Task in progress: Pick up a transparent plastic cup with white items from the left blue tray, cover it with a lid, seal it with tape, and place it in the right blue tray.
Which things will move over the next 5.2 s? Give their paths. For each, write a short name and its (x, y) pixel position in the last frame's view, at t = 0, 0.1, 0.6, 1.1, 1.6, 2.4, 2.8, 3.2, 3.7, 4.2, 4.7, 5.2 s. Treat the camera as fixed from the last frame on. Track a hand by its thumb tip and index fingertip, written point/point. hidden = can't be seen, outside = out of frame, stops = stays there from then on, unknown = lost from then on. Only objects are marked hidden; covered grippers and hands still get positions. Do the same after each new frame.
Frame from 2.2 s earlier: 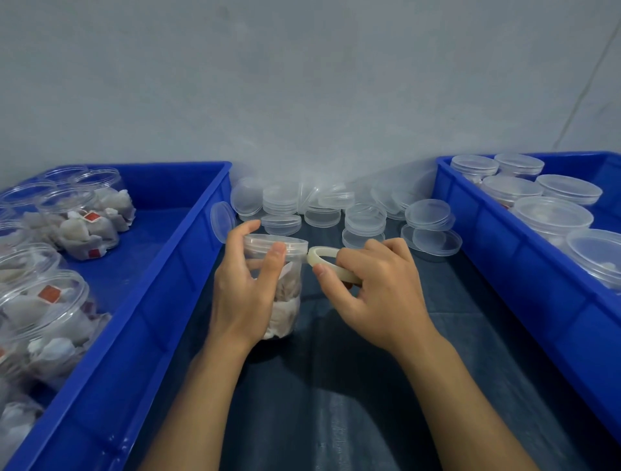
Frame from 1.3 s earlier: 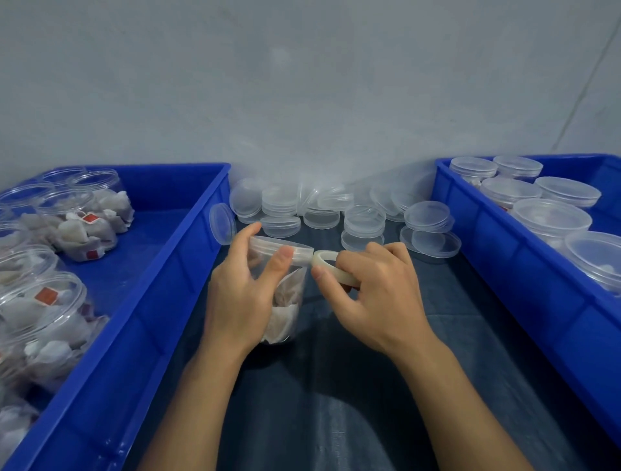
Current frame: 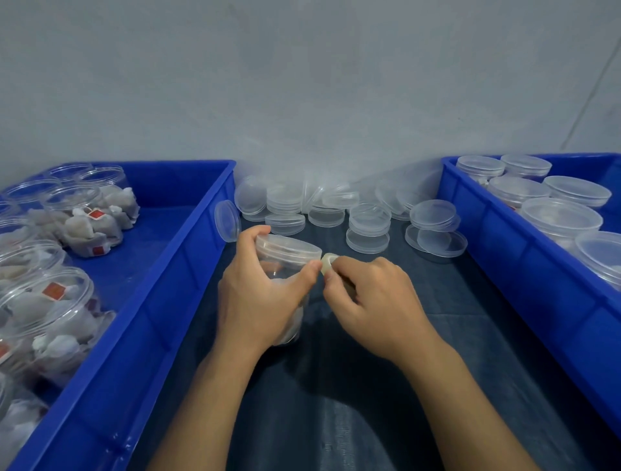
lidded clear cup of white sachets: (284, 288) (288, 289) (297, 284) (295, 287) (292, 307) (308, 312) (315, 312) (320, 305) (323, 308) stops
roll of clear tape: (338, 269) (340, 266) (349, 271) (347, 269) (346, 273) (352, 278) (354, 288) (357, 299) stops
left hand: (317, 263)/(272, 227) (326, 265)/(274, 225) (336, 269)/(277, 228) (331, 274)/(281, 231) (300, 266)/(294, 253) (299, 254)/(351, 274) (314, 259)/(329, 249) (321, 250)/(314, 248) (309, 255)/(315, 254) (314, 255)/(317, 257) (314, 253)/(322, 259) (323, 258)/(317, 257)
right hand: (330, 271)/(354, 294) (335, 273)/(356, 292) (339, 269)/(366, 291) (339, 270)/(371, 289) (349, 272)/(377, 295) (343, 287)/(362, 308) (341, 285)/(351, 299) (332, 261)/(332, 224) (328, 262)/(328, 237) (358, 254)/(334, 243) (346, 258)/(331, 244) (338, 262)/(330, 245)

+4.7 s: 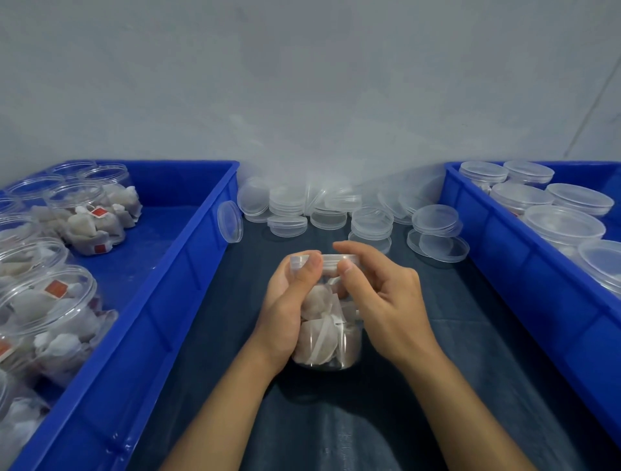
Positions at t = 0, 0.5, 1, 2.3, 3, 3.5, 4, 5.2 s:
lidded clear cup of white sachets: (326, 313) (327, 313) (328, 314) (340, 315) (479, 267) outside outside hidden
roll of clear tape: (359, 303) (359, 303) (359, 303) (359, 303) (359, 303) (359, 303) (359, 303) (328, 276)
left hand: (318, 256)/(324, 262) (326, 261)/(320, 260) (313, 259)/(316, 258) (311, 260)/(321, 257) (374, 285)/(365, 252) outside/(616, 137) outside/(584, 224) (314, 288)/(326, 284)
right hand: (350, 262)/(335, 247) (342, 266)/(334, 248) (355, 261)/(335, 246) (349, 263)/(340, 258) (380, 241)/(395, 208) outside outside (329, 296)/(328, 293)

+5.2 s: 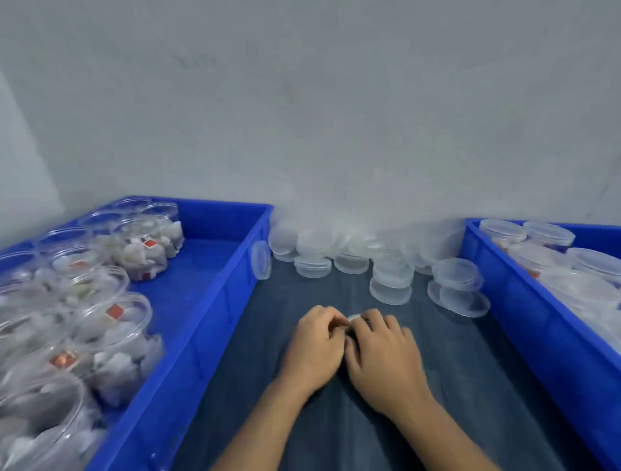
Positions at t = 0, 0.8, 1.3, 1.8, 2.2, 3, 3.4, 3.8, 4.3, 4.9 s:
roll of clear tape: (351, 321) (328, 325) (309, 328) stops
clear cup of white sachets with red tags: (118, 345) (118, 345) (126, 344) (258, 253) (321, 300) (355, 310) (365, 313) stops
right hand: (350, 341)/(350, 337) (182, 292)/(180, 267) (135, 329)/(138, 324) (290, 249)/(283, 249) (346, 308)/(339, 306) (382, 319)/(373, 310) (396, 313)/(386, 307) (390, 312)/(379, 301) (410, 275)/(401, 257) (401, 285)/(393, 283)

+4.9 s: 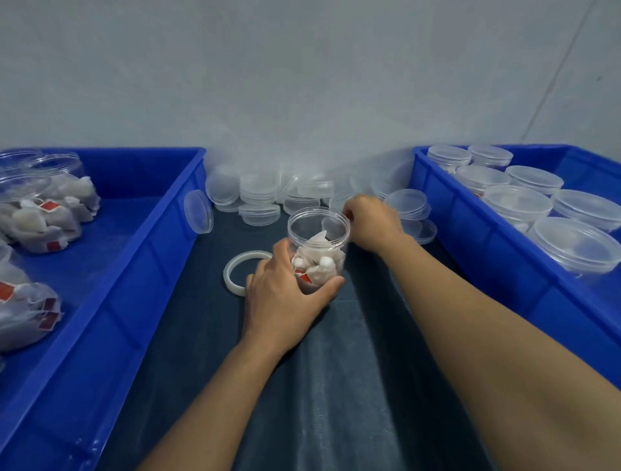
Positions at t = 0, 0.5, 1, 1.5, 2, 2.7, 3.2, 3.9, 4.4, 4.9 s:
clear cup of white sachets with red tags: (317, 250) (317, 250) (317, 253) (327, 266) (317, 276) (321, 288) (316, 262) (326, 280) (325, 282) (330, 284)
round translucent plastic lid: (345, 205) (357, 213) (350, 214) (339, 235) (327, 231) (329, 233) (327, 229) (330, 235) (326, 229) (332, 241)
left hand: (340, 278)/(299, 247) (341, 278)/(299, 246) (339, 273)/(296, 229) (346, 277)/(307, 222) (321, 260)/(299, 225) (297, 246)/(339, 258) (340, 266)/(295, 220) (339, 259)/(323, 237) (301, 237)/(348, 251) (353, 289)/(334, 240)
right hand: (353, 222)/(345, 221) (349, 197)/(359, 197) (379, 202)/(376, 190) (369, 222)/(355, 212) (348, 225)/(333, 215) (363, 219)/(325, 235) (336, 230)/(332, 227) (346, 233)/(334, 227) (353, 220)/(328, 230) (334, 239)/(329, 233)

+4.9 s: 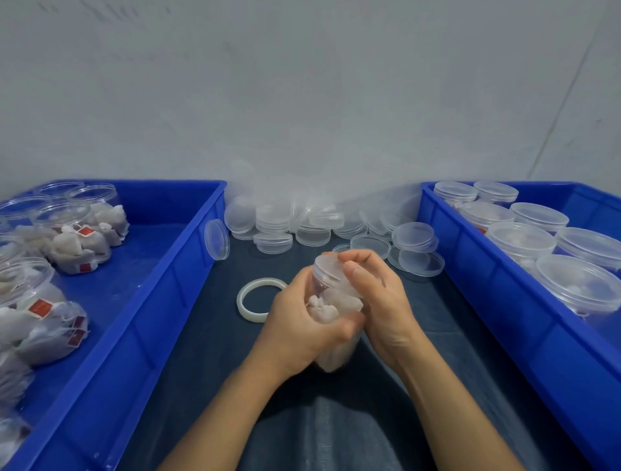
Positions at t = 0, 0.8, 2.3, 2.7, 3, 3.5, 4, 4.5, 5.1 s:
roll of clear tape: (263, 300) (263, 300) (263, 300) (263, 300) (263, 300) (248, 299) (263, 259) (265, 252) (294, 251)
clear cup of white sachets with red tags: (337, 313) (336, 311) (353, 296) (331, 276) (329, 279) (334, 283) (319, 283) stops
round translucent plastic lid: (340, 271) (344, 271) (369, 258) (343, 245) (338, 254) (338, 254) (320, 256) stops
left hand: (359, 318)/(342, 270) (365, 317)/(321, 247) (368, 330)/(350, 291) (353, 309)/(316, 269) (347, 314)/(311, 261) (273, 305)/(272, 282) (249, 257)/(237, 240) (228, 242)/(235, 221) (260, 243)/(267, 212)
right hand: (341, 270)/(337, 264) (336, 277)/(335, 262) (366, 270)/(359, 251) (341, 274)/(354, 237) (319, 290)/(350, 244) (320, 288)/(354, 242) (310, 294)/(344, 240) (307, 291)/(318, 247) (336, 265)/(330, 257)

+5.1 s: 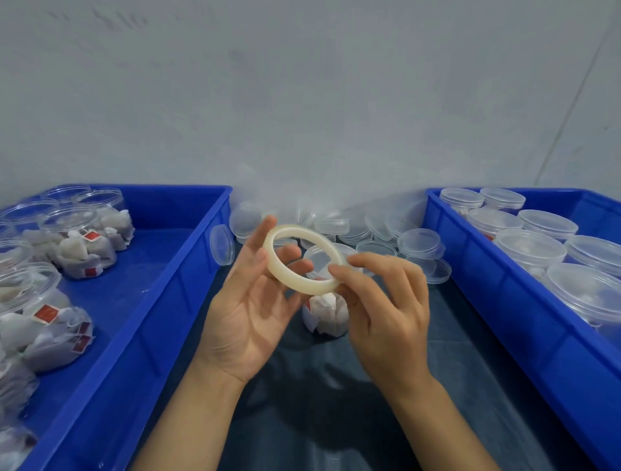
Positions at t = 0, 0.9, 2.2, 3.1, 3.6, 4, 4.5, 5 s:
roll of clear tape: (304, 259) (341, 258) (344, 269) (349, 261) (374, 260) (432, 256) (377, 268) (362, 274)
left hand: (270, 251)/(276, 219) (331, 295)/(341, 284) (362, 305)/(353, 288) (345, 298)/(350, 288) (339, 286)/(344, 277) (348, 297)/(324, 248) (330, 280)/(326, 251) (331, 287)/(331, 276)
right hand: (344, 273)/(339, 265) (387, 257)/(356, 257) (369, 267)/(347, 272) (379, 264)/(356, 288) (409, 256)/(394, 290) (419, 253)/(406, 273) (353, 299)/(357, 295) (341, 304)/(342, 302)

